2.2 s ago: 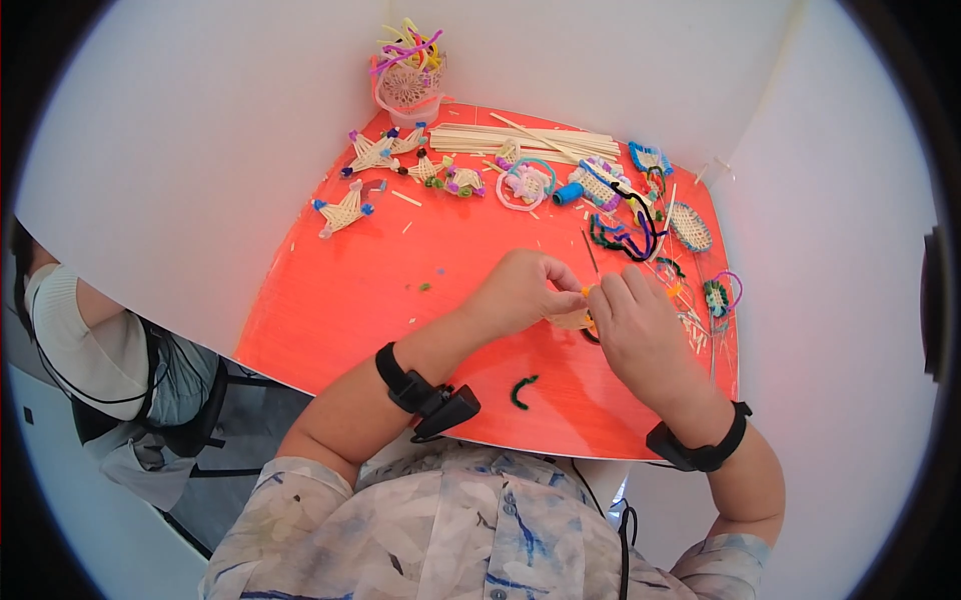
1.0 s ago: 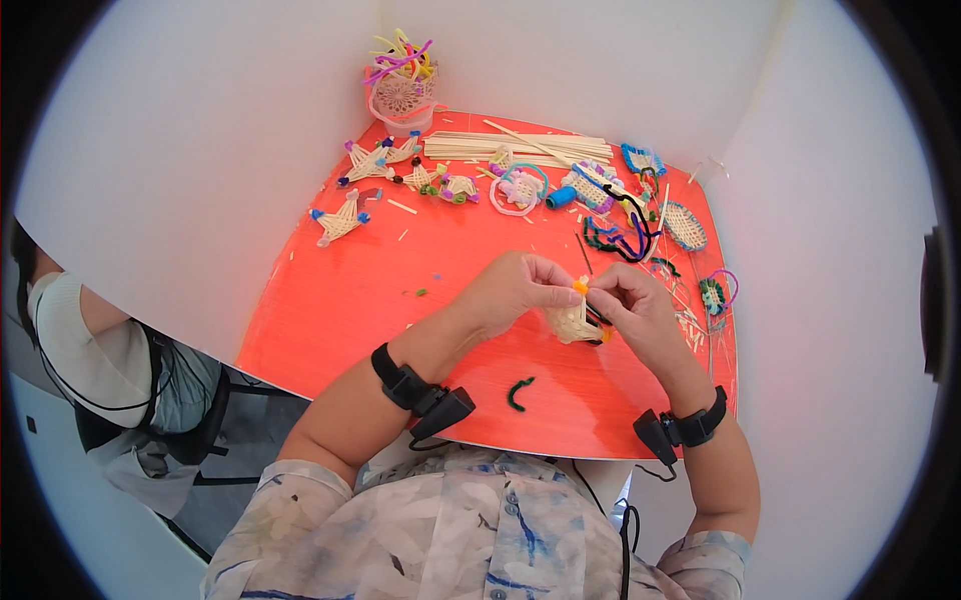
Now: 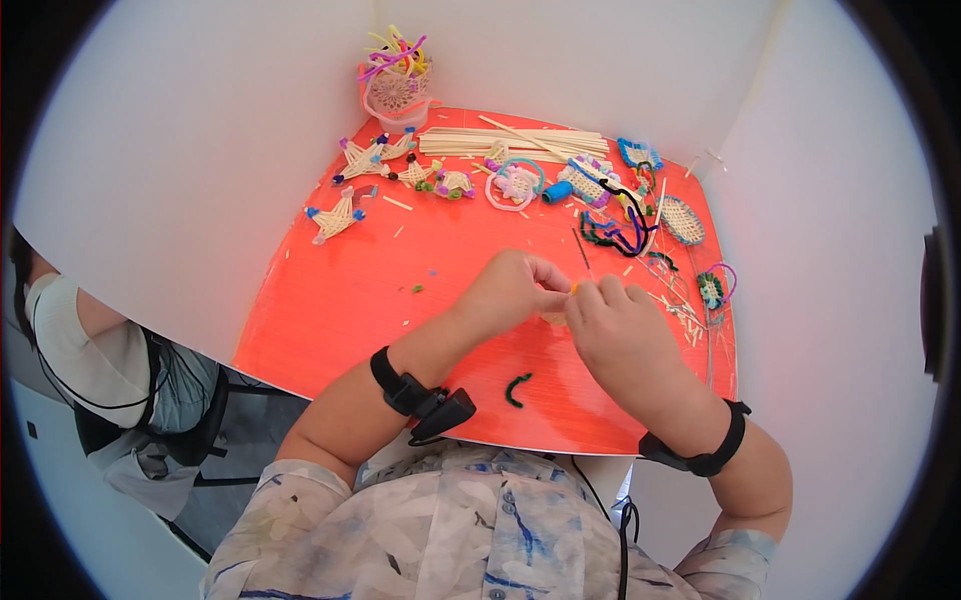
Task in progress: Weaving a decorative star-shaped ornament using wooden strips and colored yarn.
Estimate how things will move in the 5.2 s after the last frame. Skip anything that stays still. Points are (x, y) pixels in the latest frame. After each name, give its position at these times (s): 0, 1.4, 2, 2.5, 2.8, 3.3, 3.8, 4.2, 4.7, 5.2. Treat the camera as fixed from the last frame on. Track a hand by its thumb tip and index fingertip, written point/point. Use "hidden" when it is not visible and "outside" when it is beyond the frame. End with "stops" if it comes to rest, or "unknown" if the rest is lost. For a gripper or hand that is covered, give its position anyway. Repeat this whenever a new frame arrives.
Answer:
woven star ornament with orange and white tips: (560, 313) (589, 323) (581, 310) (582, 311) (582, 315) (585, 314) (584, 314) (587, 332) (588, 335) (592, 343)
left hand: (570, 298)/(568, 295) (572, 324)/(571, 314) (573, 293)/(576, 289) (569, 286)/(578, 280) (571, 291)/(579, 285) (575, 296)/(583, 292) (573, 289)/(581, 288) (578, 309)/(586, 305) (578, 328)/(583, 318) (582, 308)/(599, 309)
right hand: (586, 325)/(585, 308) (586, 295)/(599, 288) (597, 291)/(598, 293) (594, 290)/(588, 273) (591, 300)/(586, 280) (585, 300)/(589, 289) (607, 292)/(603, 274) (609, 308)/(611, 294) (606, 318)/(601, 316) (611, 313)/(608, 294)

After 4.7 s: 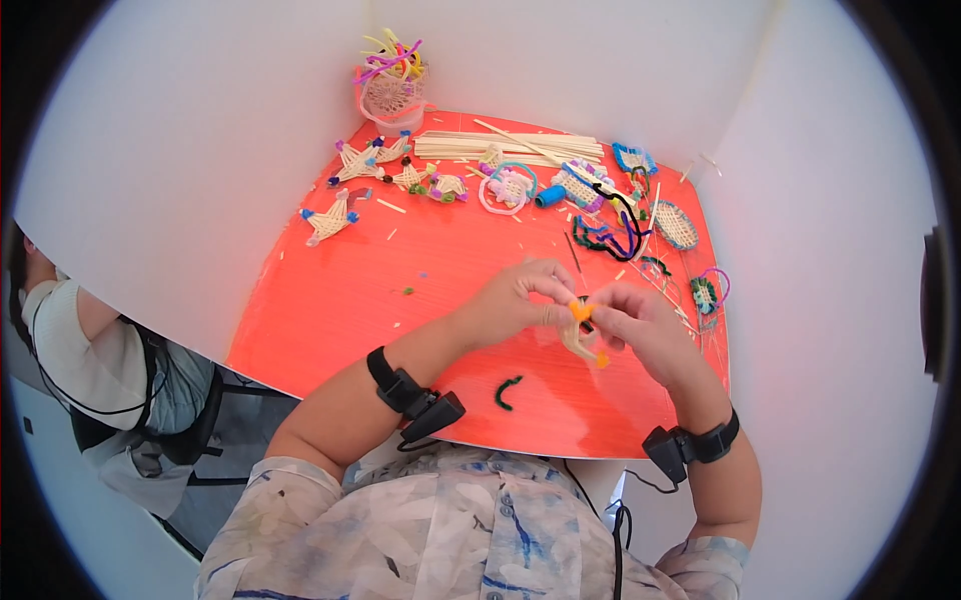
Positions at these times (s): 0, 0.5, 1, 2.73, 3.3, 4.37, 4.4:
woven star ornament with orange and white tips: (577, 337) (580, 346) (577, 333) (577, 331) (581, 357) (573, 359) (574, 358)
left hand: (567, 330)/(571, 320) (570, 310)/(588, 311) (572, 334)/(576, 329) (568, 316)/(574, 307) (574, 331)/(587, 329) (569, 337)/(571, 329) (569, 340)/(571, 332)
right hand: (594, 320)/(589, 318) (600, 315)/(596, 297) (587, 339)/(589, 348) (620, 307)/(615, 281) (609, 320)/(607, 315) (610, 333)/(608, 320) (608, 335)/(608, 323)

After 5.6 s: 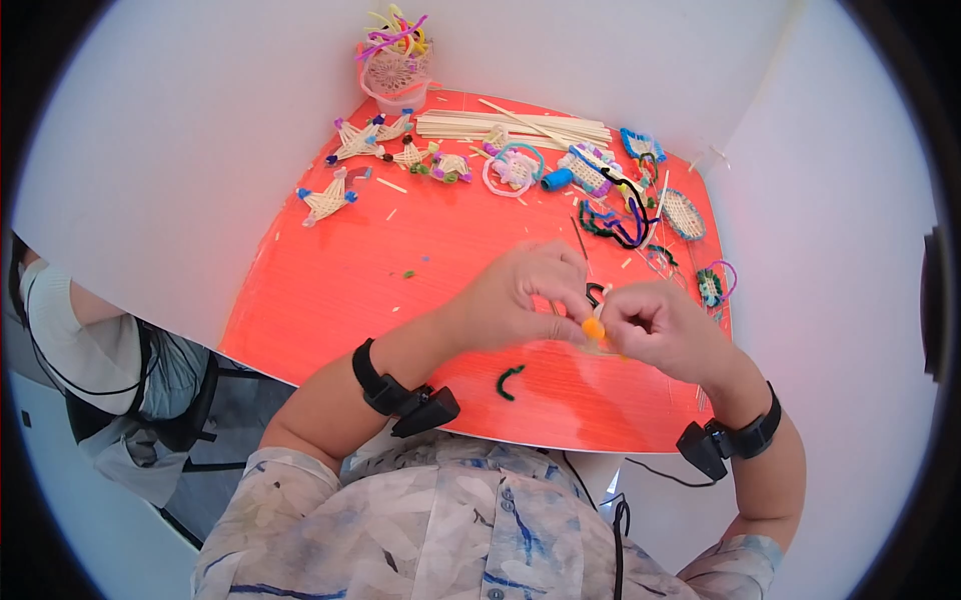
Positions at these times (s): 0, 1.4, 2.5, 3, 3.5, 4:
woven star ornament with orange and white tips: (596, 336) (592, 324) (592, 331) (592, 334) (602, 339) (589, 290)
left hand: (580, 339)/(583, 327) (578, 320)/(586, 308) (581, 299)/(589, 295) (584, 306)/(590, 296) (585, 334)/(588, 321) (576, 286)/(575, 275)
right hand: (616, 338)/(616, 338) (624, 306)/(617, 306) (626, 308)/(625, 292) (624, 315)/(623, 297) (616, 329)/(623, 337) (634, 286)/(642, 270)

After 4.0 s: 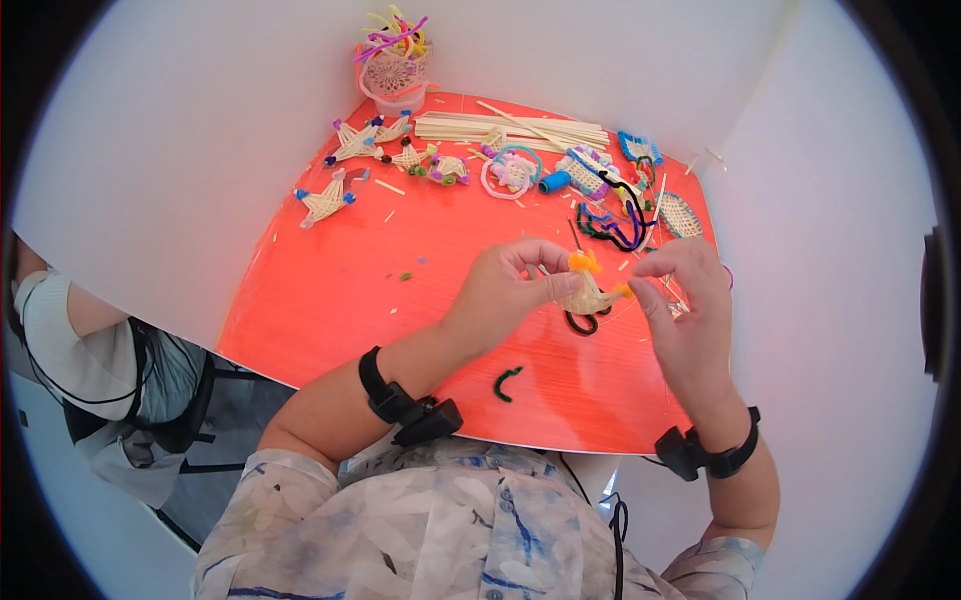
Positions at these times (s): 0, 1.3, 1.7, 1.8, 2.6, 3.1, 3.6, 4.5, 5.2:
woven star ornament with orange and white tips: (587, 292) (594, 312) (588, 308) (589, 291) (592, 239) (563, 223) (567, 230) (575, 259) (573, 271)
left hand: (575, 288)/(573, 277) (593, 314)/(591, 297) (578, 299)/(575, 287) (581, 282)/(583, 275) (545, 229)/(574, 247) (545, 252)/(552, 250) (553, 268)/(552, 264) (553, 261)/(561, 261) (549, 242)/(572, 258)
right hand: (632, 288)/(640, 272) (603, 306)/(613, 301) (602, 300)/(614, 282) (627, 284)/(644, 256) (619, 251)/(606, 250) (637, 233)/(594, 230) (615, 255)/(584, 247) (606, 259)/(580, 255) (605, 254)/(583, 252)

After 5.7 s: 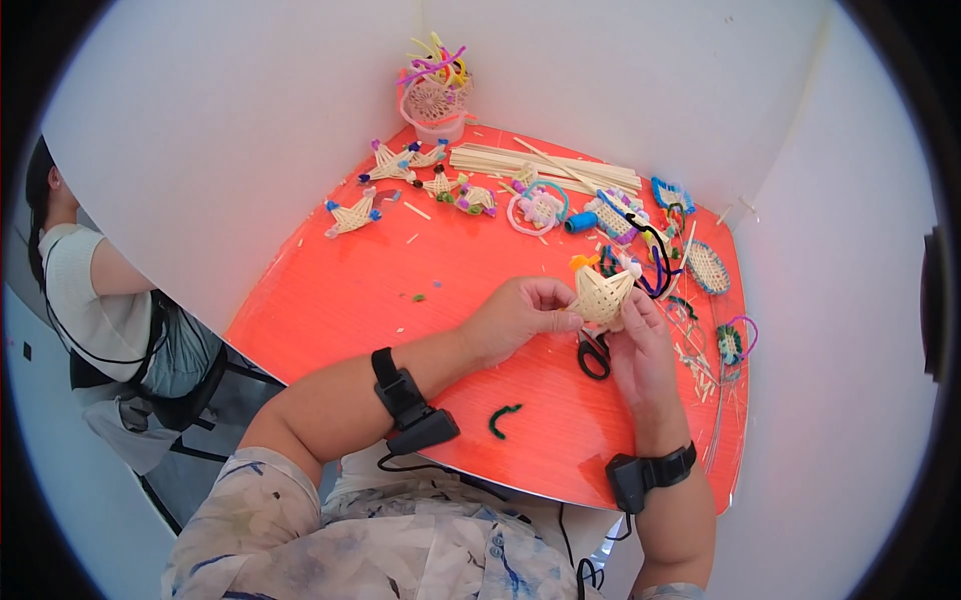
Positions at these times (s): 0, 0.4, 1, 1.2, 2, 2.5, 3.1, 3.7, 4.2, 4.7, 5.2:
woven star ornament with orange and white tips: (601, 294) (597, 297) (570, 300) (570, 298) (591, 311) (586, 302) (588, 344) (582, 339) (580, 348) (578, 369) (584, 353)
left hand: (576, 324)/(580, 313) (575, 308)/(586, 266) (567, 296)/(575, 294) (560, 289)/(565, 290) (549, 269)/(566, 292) (574, 311)/(577, 290) (580, 338)/(586, 333) (577, 324)/(583, 323) (576, 332)/(583, 328) (578, 350)/(586, 354) (584, 341)/(586, 335)
right hand: (630, 300)/(612, 289) (604, 333)/(595, 318) (604, 326)/(589, 307) (609, 314)/(621, 280) (629, 294)/(614, 300) (612, 301)/(598, 310) (608, 312)/(604, 308) (604, 321)/(603, 312) (602, 323)/(598, 315) (597, 339)/(596, 336) (607, 327)/(603, 325)

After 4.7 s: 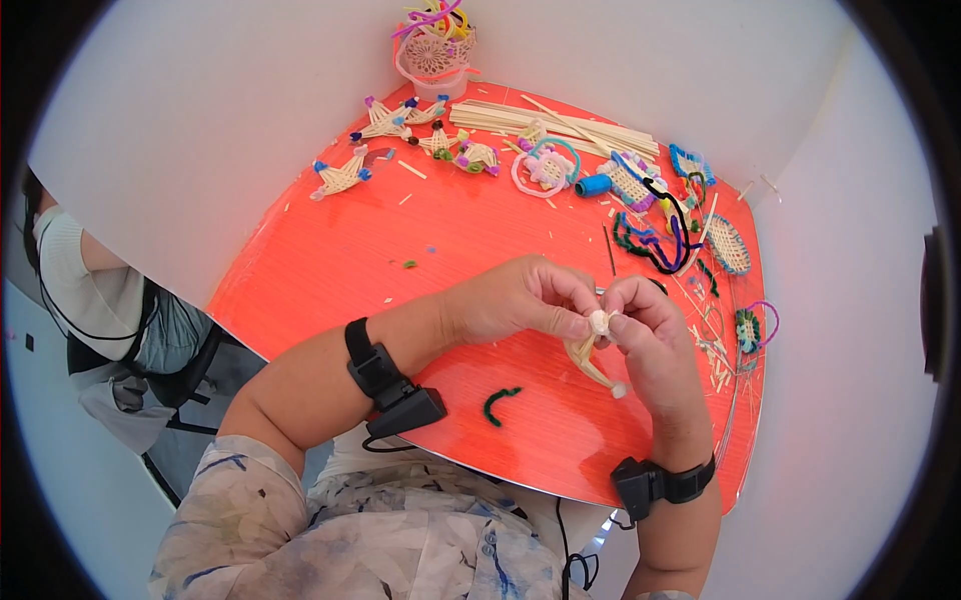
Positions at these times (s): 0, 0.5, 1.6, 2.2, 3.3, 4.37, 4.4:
woven star ornament with orange and white tips: (586, 352) (593, 333) (593, 323) (591, 320) (557, 376) (571, 365) (571, 365)
left hand: (587, 331)/(595, 336) (593, 319)/(596, 312) (594, 305)/(598, 304) (596, 297)/(598, 298) (580, 362)/(576, 359) (584, 347)/(585, 344) (583, 350)/(586, 346)
right hand: (609, 319)/(608, 315) (621, 304)/(616, 302) (613, 296)/(614, 300) (616, 296)/(616, 303) (605, 334)/(600, 323) (625, 304)/(629, 293) (625, 305)/(629, 294)

